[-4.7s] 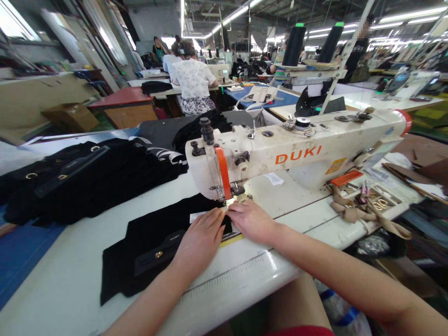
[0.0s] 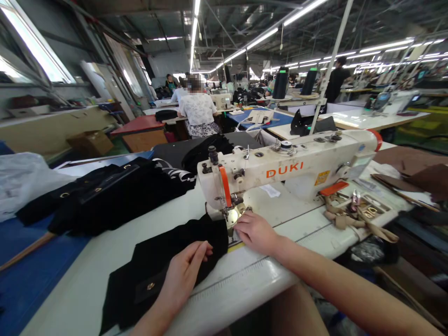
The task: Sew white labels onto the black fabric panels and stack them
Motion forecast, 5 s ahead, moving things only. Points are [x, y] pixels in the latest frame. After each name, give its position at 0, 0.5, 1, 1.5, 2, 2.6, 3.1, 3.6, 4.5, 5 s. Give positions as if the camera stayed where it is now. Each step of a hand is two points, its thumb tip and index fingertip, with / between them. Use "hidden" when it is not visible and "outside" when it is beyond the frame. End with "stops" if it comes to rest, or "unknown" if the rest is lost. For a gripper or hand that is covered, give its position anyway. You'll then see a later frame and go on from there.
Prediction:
black fabric panel: [162, 266] [164, 262] [167, 260] [167, 261] [167, 263] [162, 262] [167, 258] stops
white label: hidden hidden [270, 190] [273, 190] [223, 251] [215, 227] [224, 229] [224, 228] [224, 227] [199, 232]
left hand: [207, 244]/[210, 252] [212, 244]/[210, 224] [213, 245]/[212, 224] [213, 249]/[212, 226] [214, 253]/[221, 249] [208, 232]/[215, 227] [215, 236]/[224, 232] [218, 233]/[224, 233] [218, 233]/[224, 233] [222, 239]/[226, 230]
right hand: [237, 231]/[235, 235] [274, 193]/[274, 193] [279, 193]/[279, 197] [279, 193]/[276, 196] [235, 248]/[230, 250] [226, 253]/[221, 245] [230, 258]/[226, 251] [231, 257]/[225, 250] [231, 257]/[226, 251] [231, 234]/[230, 233]

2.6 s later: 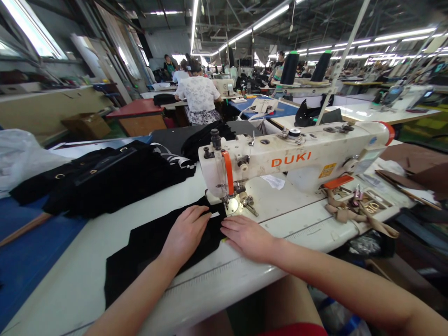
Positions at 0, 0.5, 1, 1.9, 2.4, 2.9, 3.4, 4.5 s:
black fabric panel: [160, 247] [162, 245] [163, 245] [163, 244] [162, 245] [166, 238] [169, 235] [169, 231]
white label: [214, 215] [222, 217] [223, 216] [223, 215] [198, 219] [201, 216] [202, 212] [201, 207]
left hand: [207, 219]/[214, 215] [213, 223]/[223, 221] [216, 221]/[223, 221] [217, 220]/[223, 221] [220, 227]/[225, 218] [225, 224]/[228, 212] [226, 221]/[228, 209] [224, 215]/[226, 206]
right hand: [224, 240]/[220, 232] [229, 245]/[224, 239] [229, 244]/[224, 238] [230, 244]/[224, 239] [230, 222]/[229, 221] [232, 216]/[233, 216] stops

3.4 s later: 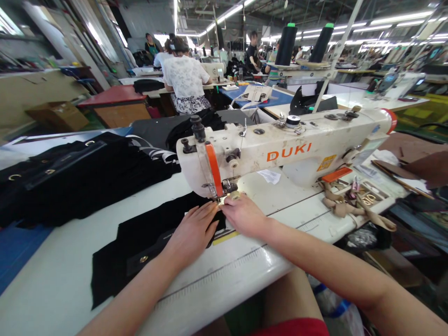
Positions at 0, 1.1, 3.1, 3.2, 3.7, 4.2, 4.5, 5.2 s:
black fabric panel: [148, 245] [149, 239] [58, 177] stops
black fabric panel: hidden hidden hidden hidden hidden [115, 270] [131, 263] [134, 259]
left hand: [216, 222]/[219, 208] [215, 216]/[216, 205] outside outside outside [191, 238]/[195, 234] [203, 237]/[205, 235] [199, 235]/[198, 216]
right hand: [224, 211]/[224, 213] [225, 214]/[227, 216] [226, 231]/[221, 232] [226, 232]/[222, 231] [226, 229]/[221, 231] [263, 193]/[256, 190] [270, 180]/[269, 182] [272, 179]/[269, 182]

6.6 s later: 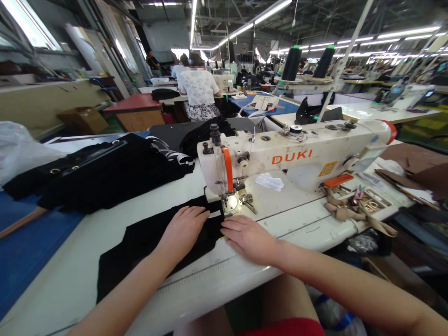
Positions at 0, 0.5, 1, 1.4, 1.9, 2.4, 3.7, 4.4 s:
black fabric panel: [155, 246] [156, 247] [157, 247] [156, 247] [157, 249] [165, 236] [167, 234] [168, 227]
white label: [213, 215] [201, 213] [203, 216] [203, 217] [194, 221] [200, 211] [202, 210] [201, 204]
left hand: [202, 219]/[210, 214] [211, 220]/[218, 221] [214, 220]/[222, 219] [213, 223]/[222, 220] [220, 229]/[223, 217] [224, 220]/[227, 210] [226, 219]/[227, 208] [225, 214]/[225, 204]
right hand: [226, 241]/[220, 234] [226, 241]/[221, 235] [227, 241]/[221, 235] [227, 242]/[222, 237] [228, 221]/[226, 221] [231, 212]/[231, 213] stops

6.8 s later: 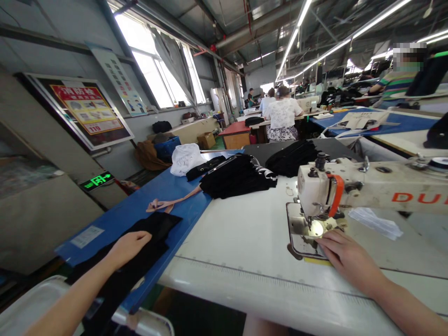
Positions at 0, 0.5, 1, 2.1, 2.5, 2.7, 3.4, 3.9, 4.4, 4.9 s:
black fabric panel: hidden hidden [137, 253] [163, 232] [243, 230] [248, 227] [257, 229] [258, 231] [262, 228] [257, 229]
white label: hidden hidden hidden hidden hidden hidden [374, 213] [376, 215] [312, 231] [304, 226]
right hand: [322, 245]/[314, 243] [322, 245]/[315, 244] [321, 246]/[313, 244] [322, 242]/[313, 243] [347, 236]/[338, 236] [385, 225]/[375, 220] [394, 222]/[390, 227] [391, 221]/[387, 224] [311, 241]/[313, 243] [314, 249]/[309, 246]

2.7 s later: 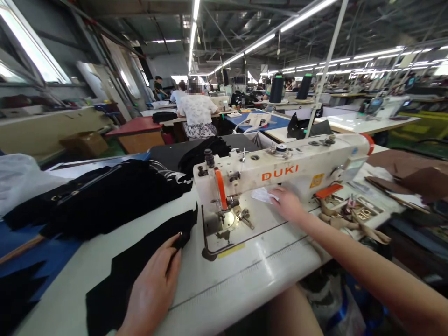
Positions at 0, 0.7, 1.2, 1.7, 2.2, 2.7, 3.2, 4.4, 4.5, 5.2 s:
black fabric panel: [140, 271] [158, 263] [160, 266] [157, 264] [157, 265] [158, 264] [158, 263] [158, 265] [158, 265] [165, 257]
white label: hidden [265, 195] [266, 196] [221, 234] [216, 230] [220, 230] [220, 230] [194, 236] [194, 237] [199, 231]
left hand: [182, 258]/[183, 253] [201, 272]/[198, 267] [201, 277]/[196, 269] [217, 243]/[222, 230] [209, 235]/[216, 233] [212, 236]/[221, 237] [213, 237]/[221, 236] [216, 241]/[222, 235] [218, 244]/[222, 234] [223, 242]/[226, 227]
right hand: [270, 201]/[266, 200] [275, 197]/[274, 201] [274, 197]/[272, 200] [222, 243]/[224, 244] [225, 250]/[222, 248] [225, 257]/[220, 253] [225, 257]/[220, 253] [226, 239]/[225, 238] [225, 236]/[226, 235] [229, 230]/[229, 231]

